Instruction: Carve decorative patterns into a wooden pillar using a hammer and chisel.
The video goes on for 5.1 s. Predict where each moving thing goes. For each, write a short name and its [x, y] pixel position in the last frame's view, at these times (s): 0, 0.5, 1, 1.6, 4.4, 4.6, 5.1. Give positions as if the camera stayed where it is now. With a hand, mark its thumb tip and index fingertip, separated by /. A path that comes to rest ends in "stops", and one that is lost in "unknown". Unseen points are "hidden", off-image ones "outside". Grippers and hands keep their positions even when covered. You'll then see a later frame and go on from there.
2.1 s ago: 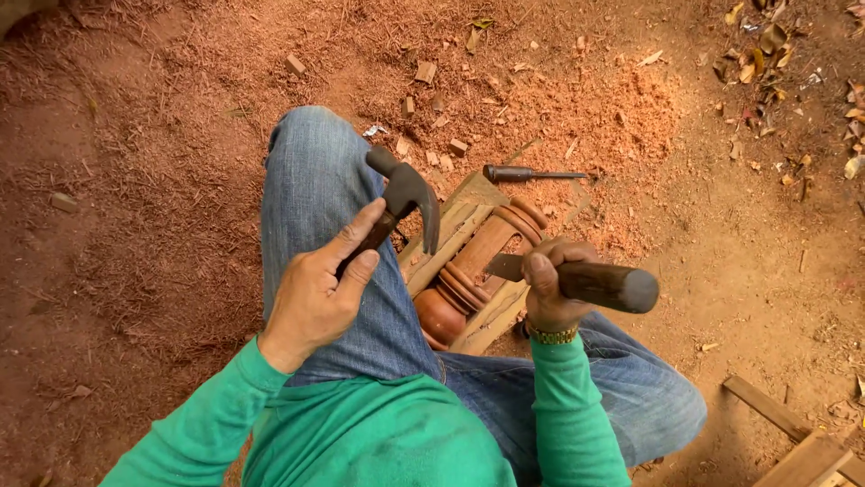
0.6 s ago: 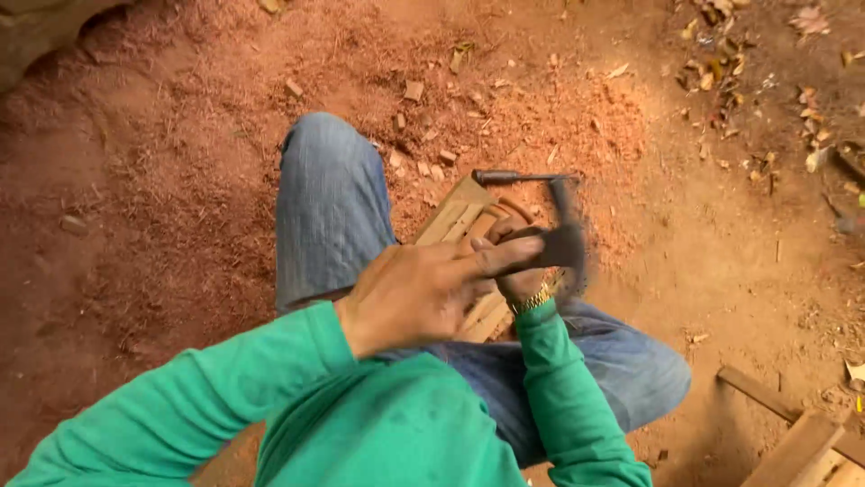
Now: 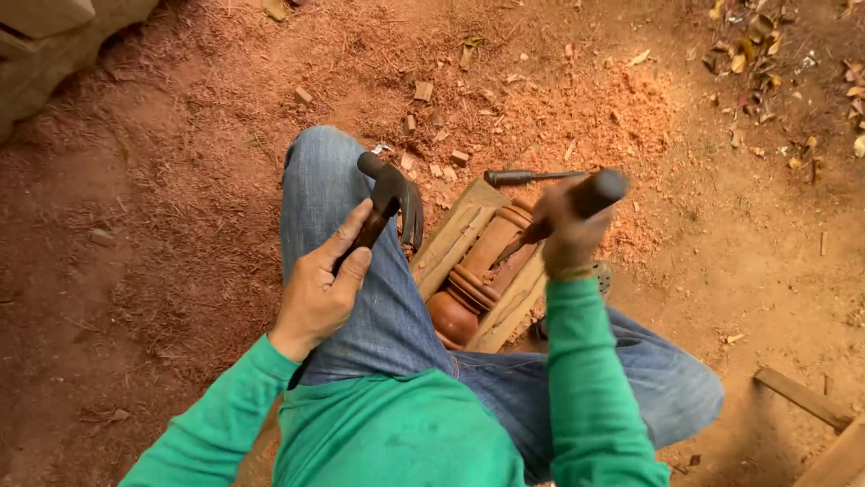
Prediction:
claw hammer with dark handle: [372, 227] [376, 226] [377, 227] [379, 225] [420, 202] [423, 195] [423, 195]
wide chisel with red band: [554, 221] [597, 255] [561, 256] [552, 251] [656, 196] [635, 177] [574, 249]
narrow chisel with dark handle: [532, 176] [532, 176] [532, 176] [532, 176] [532, 176] [532, 176] [547, 161]
left hand: [366, 250]/[369, 204] [373, 245]/[378, 199] [376, 241]/[381, 196] [377, 243]/[383, 200] [438, 197]/[414, 190] [479, 171]/[467, 163] [513, 178]/[507, 166]
right hand: [538, 201]/[556, 198] [602, 240]/[619, 242] [563, 236]/[573, 245] [558, 229]/[568, 236] [592, 219]/[615, 222] [591, 209]/[595, 211] [553, 269]/[548, 271]

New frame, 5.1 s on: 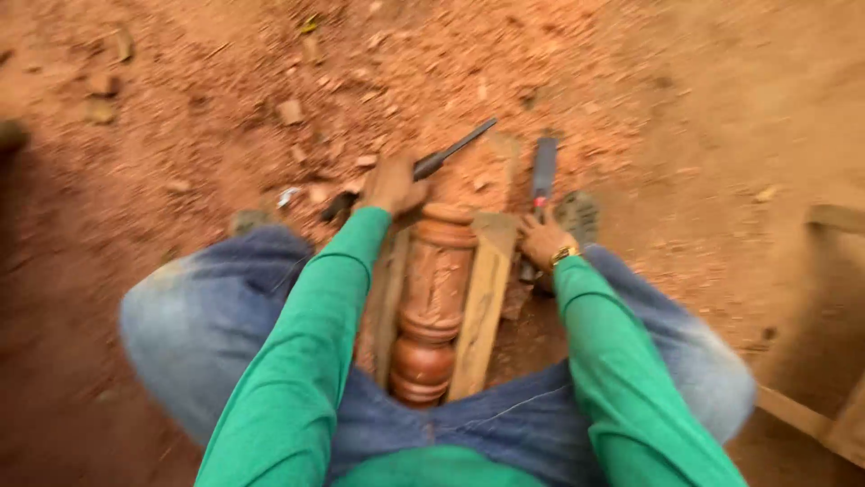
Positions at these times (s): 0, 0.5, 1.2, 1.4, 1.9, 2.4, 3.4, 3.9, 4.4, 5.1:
narrow chisel with dark handle: [446, 153] [380, 342] [403, 418] [401, 418] [402, 407] [408, 400] [418, 402] [410, 379] [404, 365] [409, 397]
left hand: [423, 186]/[413, 173] [353, 376]/[360, 321] [385, 454]/[389, 407] [390, 448]/[392, 406] [387, 452]/[385, 411] [392, 448]/[390, 409] [398, 432]/[403, 396] [384, 413]/[393, 379] [377, 386]/[387, 362] [383, 414]/[396, 404]
right hand: [525, 244]/[522, 245] [542, 229]/[551, 219] [440, 302]/[438, 293] [418, 398]/[375, 384] [394, 429]/[372, 419] [395, 426]/[376, 417] [396, 420]/[379, 403] [384, 402]/[370, 379] [382, 385]/[372, 364] [386, 411]/[370, 386]

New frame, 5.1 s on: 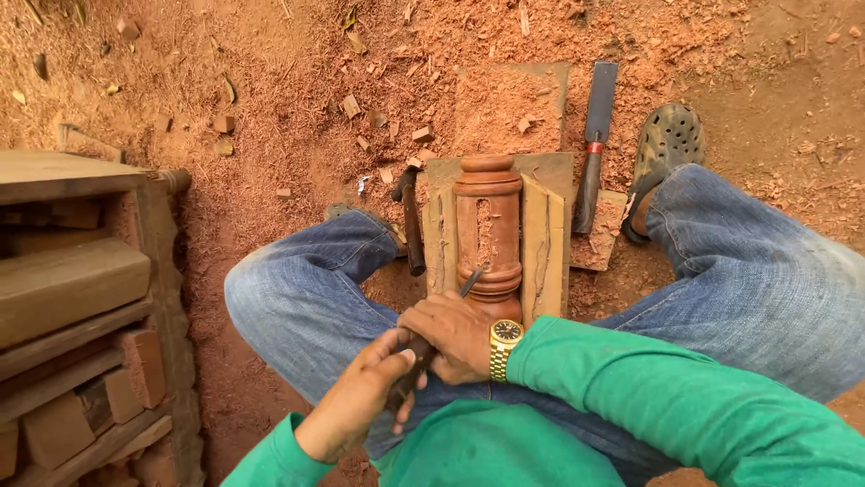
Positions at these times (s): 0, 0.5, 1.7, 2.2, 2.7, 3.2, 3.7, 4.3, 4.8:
narrow chisel with dark handle: [430, 338] [437, 302] [476, 330] [473, 318] [482, 319] [483, 301] [475, 258] [479, 301] [481, 306]
left hand: [411, 356]/[428, 348] [421, 285]/[428, 310] [472, 352]/[465, 318] [471, 337]/[476, 321] [471, 326]/[478, 317] [472, 316]/[478, 324] [462, 325]/[469, 309] [476, 313]/[481, 316] [477, 325]/[477, 318]
right hand: [423, 356]/[403, 333] [423, 329]/[412, 300] [472, 292]/[462, 313] [478, 293]/[462, 321] [483, 287]/[472, 317] [487, 297]/[482, 308] [491, 299]/[486, 283] [482, 309]/[464, 309] [485, 297]/[474, 291]

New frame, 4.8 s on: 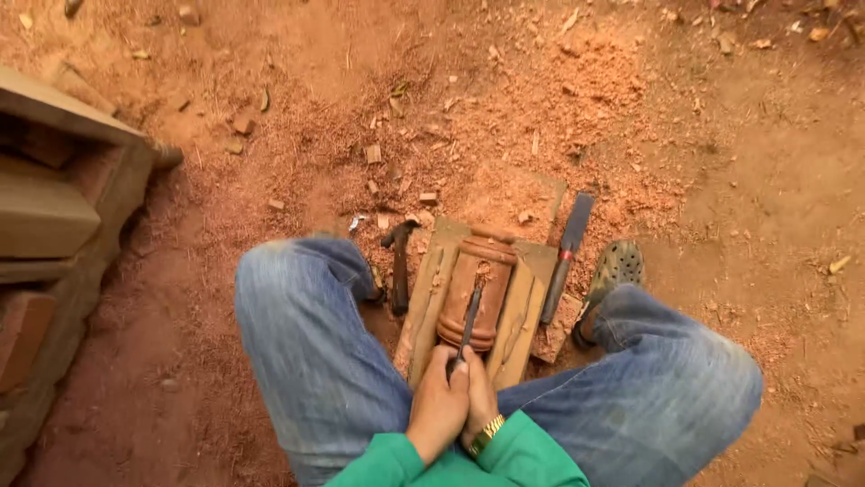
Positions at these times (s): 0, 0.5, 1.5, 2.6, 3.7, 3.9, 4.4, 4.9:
narrow chisel with dark handle: [464, 345] [466, 328] [466, 323] [469, 333] [462, 331] [449, 366] [462, 353] [462, 335]
left hand: [461, 359]/[460, 354] [465, 330]/[469, 331] [459, 335]/[466, 333] [468, 321]/[471, 326] [454, 339]/[464, 344] [444, 363]/[450, 375] [457, 356]/[459, 368] [456, 339]/[464, 352]
right hand: [468, 338]/[454, 332] [474, 319]/[468, 306] [476, 335]/[454, 333] [482, 324]/[464, 316] [474, 348]/[457, 359] [459, 356]/[447, 370] [469, 357]/[467, 348] [470, 331]/[456, 336]

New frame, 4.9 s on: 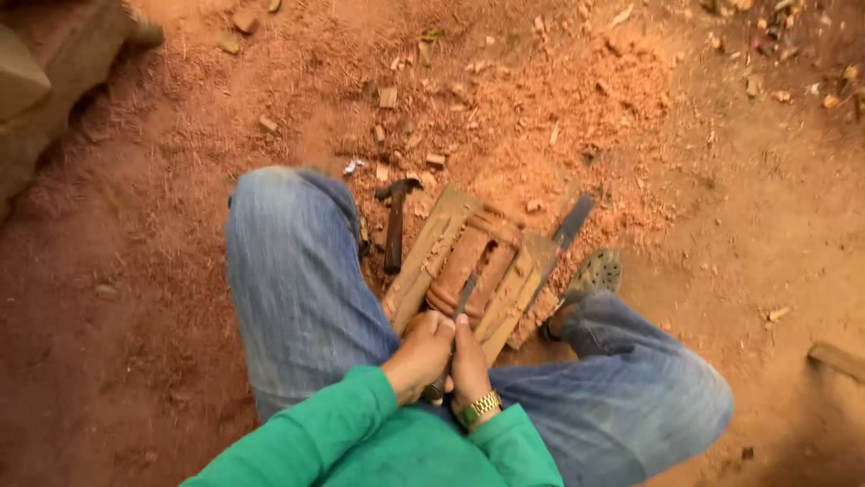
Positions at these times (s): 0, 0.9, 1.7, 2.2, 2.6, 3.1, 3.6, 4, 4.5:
claw hammer with dark handle: [395, 223] [395, 223] [395, 223] [399, 230] [399, 227] [362, 241] [304, 328] [316, 314] [317, 314]
narrow chisel with dark handle: [454, 325] [347, 169] [454, 200] [548, 192] [540, 247] [510, 291] stops
left hand: [451, 328]/[456, 341] [365, 179]/[357, 179] [446, 237]/[440, 202] [409, 196]/[390, 203] [411, 227]/[401, 231] [383, 262]/[369, 228] [314, 350]/[299, 328] [324, 336]/[313, 321] [325, 334]/[315, 318]
right hand: [463, 321]/[443, 323] [411, 372]/[396, 327] [482, 247]/[470, 195] [525, 203]/[539, 169] [509, 260]/[517, 255] [475, 286]/[494, 295] [486, 276]/[502, 294] stops

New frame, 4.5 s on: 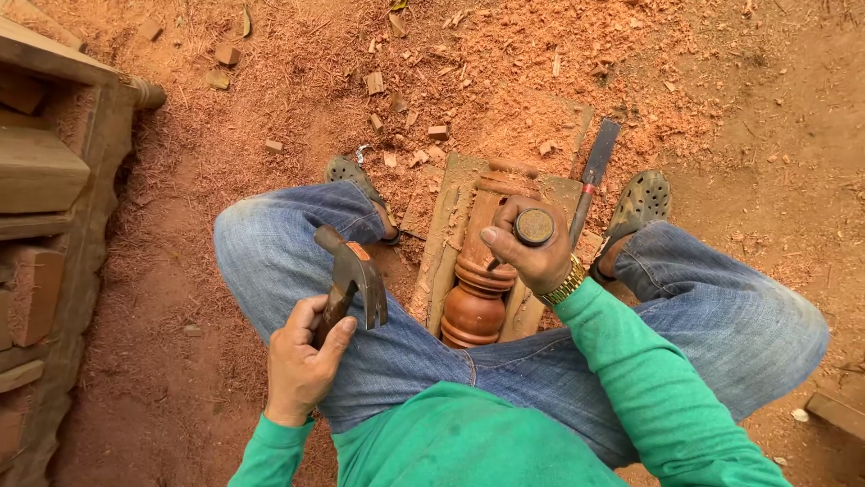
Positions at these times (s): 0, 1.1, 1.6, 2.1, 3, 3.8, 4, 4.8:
claw hammer with dark handle: [337, 306] [403, 302] [471, 287] [458, 304] [491, 280] [470, 275] [446, 279] [387, 298]
narrow chisel with dark handle: [518, 243] [523, 245] hidden hidden hidden hidden [515, 224] [513, 233]
left hand: [350, 322]/[339, 309] [421, 335]/[386, 257] [478, 326]/[477, 256] [477, 342]/[481, 291] [497, 313]/[519, 253] [469, 302]/[483, 244] [451, 303]/[451, 234] [391, 320]/[380, 267]
right hand: [482, 230]/[506, 243] [481, 244]/[497, 244] [490, 243]/[502, 220] [516, 225]/[507, 223] [482, 246]/[498, 227] [474, 259]/[478, 237] [481, 209]/[490, 208] [480, 208]/[498, 225]

